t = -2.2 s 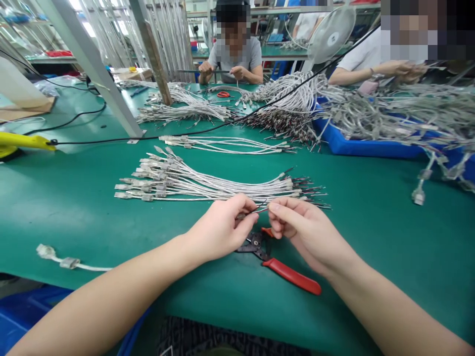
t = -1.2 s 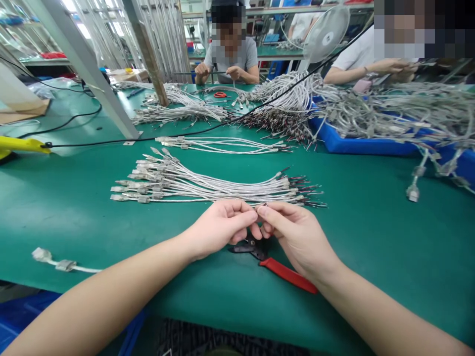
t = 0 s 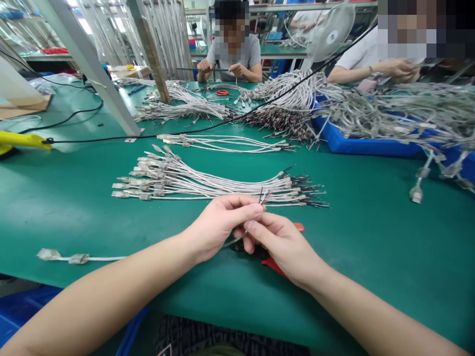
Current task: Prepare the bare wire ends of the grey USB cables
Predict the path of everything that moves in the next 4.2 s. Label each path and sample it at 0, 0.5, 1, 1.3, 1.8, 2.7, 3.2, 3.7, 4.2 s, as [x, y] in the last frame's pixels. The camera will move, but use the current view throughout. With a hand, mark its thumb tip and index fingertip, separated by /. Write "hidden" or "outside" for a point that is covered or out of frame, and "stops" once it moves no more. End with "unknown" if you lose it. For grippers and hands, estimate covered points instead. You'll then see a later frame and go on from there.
grey USB cable: [119, 259] [182, 272] [186, 272] [115, 257] [187, 266] [188, 270] stops
left hand: [265, 207]/[260, 216] [252, 198]/[245, 204] [263, 205]/[256, 213] [272, 213]/[269, 231] [267, 209]/[256, 221] [261, 209]/[256, 214] [261, 209]/[256, 214] [260, 204]/[257, 211] [263, 209]/[259, 216]
right hand: [242, 219]/[240, 238] [248, 224]/[232, 229] [251, 218]/[250, 223] [261, 206]/[262, 219] [271, 196]/[270, 200] [264, 203]/[266, 207] [261, 207]/[260, 205] [261, 207]/[260, 207] [263, 205]/[265, 210]

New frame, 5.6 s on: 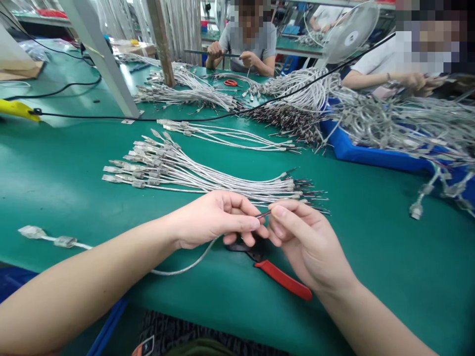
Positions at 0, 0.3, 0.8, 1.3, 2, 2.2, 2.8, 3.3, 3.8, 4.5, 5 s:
grey USB cable: [160, 273] [166, 274] [166, 274] [168, 272] [169, 272] [170, 273] [187, 271] [183, 276] [181, 274] [177, 277] [177, 276]
left hand: [266, 223]/[260, 224] [267, 207]/[262, 218] [266, 206]/[253, 213] [265, 214]/[258, 213] [262, 205]/[255, 219] [268, 207]/[252, 222] [272, 210]/[256, 224] [270, 210]/[258, 224] [266, 213]/[258, 218] [263, 207]/[247, 216] [261, 210]/[245, 219]
right hand: [274, 206]/[270, 209] [273, 204]/[271, 209] [265, 210]/[262, 209] [264, 208]/[264, 217] [264, 210]/[260, 205] [261, 210]/[257, 211] [265, 206]/[263, 214] [272, 204]/[270, 219] [270, 206]/[267, 218] [282, 194]/[265, 209] [269, 205]/[262, 220]

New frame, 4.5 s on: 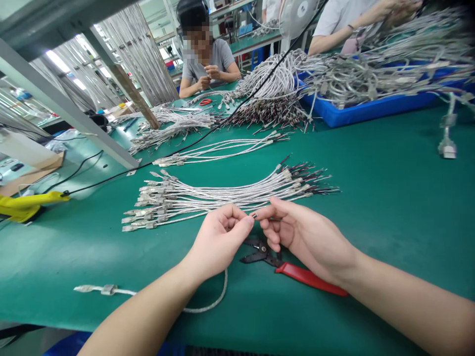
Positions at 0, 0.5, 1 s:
left hand: [256, 215]/[246, 228] [255, 218]/[244, 231] [249, 220]/[252, 218]
right hand: [269, 196]/[258, 216] [260, 211]/[259, 228] [257, 211]/[264, 225]

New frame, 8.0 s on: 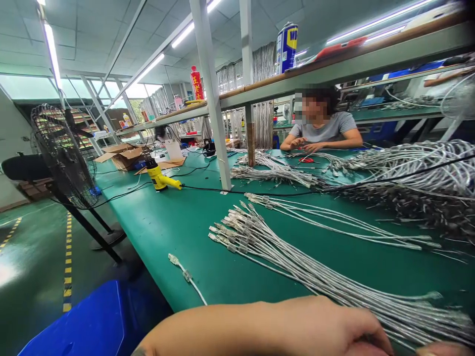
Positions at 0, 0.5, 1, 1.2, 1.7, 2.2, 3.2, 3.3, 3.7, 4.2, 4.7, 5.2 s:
grey USB cable: [200, 295] outside outside outside outside outside [234, 307] [233, 306] [233, 305] [236, 307] [240, 308] [242, 310]
left hand: outside [403, 350]/[389, 349] [415, 338]/[385, 338] [416, 337]/[385, 338] [423, 355]/outside outside outside outside outside outside outside outside

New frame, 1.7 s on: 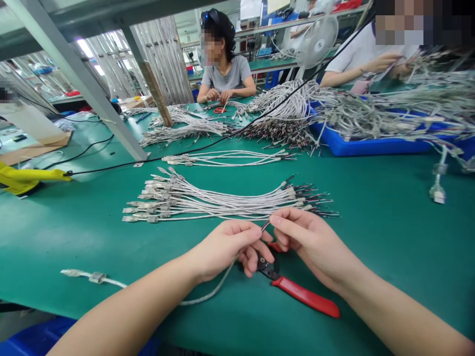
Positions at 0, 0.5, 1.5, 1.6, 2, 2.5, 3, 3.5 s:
grey USB cable: [187, 303] [188, 290] [120, 291] [120, 291] [118, 290] [118, 291] [121, 291] [125, 290]
left hand: [266, 226]/[271, 241] [268, 234]/[264, 240] [267, 226]/[265, 241] [270, 229]/[263, 241] [271, 236]/[262, 243] [272, 237]/[262, 243] [269, 230]/[259, 240] [271, 224]/[264, 231]
right hand: [268, 216]/[273, 226] [269, 217]/[259, 222] [268, 218]/[275, 243] [268, 219]/[280, 247] [270, 222]/[277, 251] [263, 226]/[268, 246] [271, 218]/[274, 236] [268, 221]/[269, 236]

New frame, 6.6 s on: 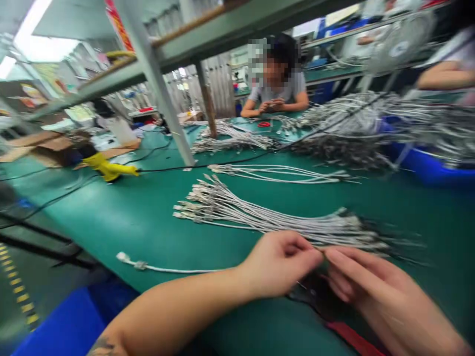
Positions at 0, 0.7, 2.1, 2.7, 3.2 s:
grey USB cable: [200, 271] [208, 271] [214, 264] stops
left hand: [330, 257]/[315, 261] [329, 253]/[314, 260] [339, 256]/[324, 268] [330, 252]/[318, 258] [325, 250]/[314, 258]
right hand: [326, 253]/[331, 271] [327, 253]/[321, 258] [328, 248]/[334, 272] [334, 247]/[334, 267] [342, 254]/[327, 251]

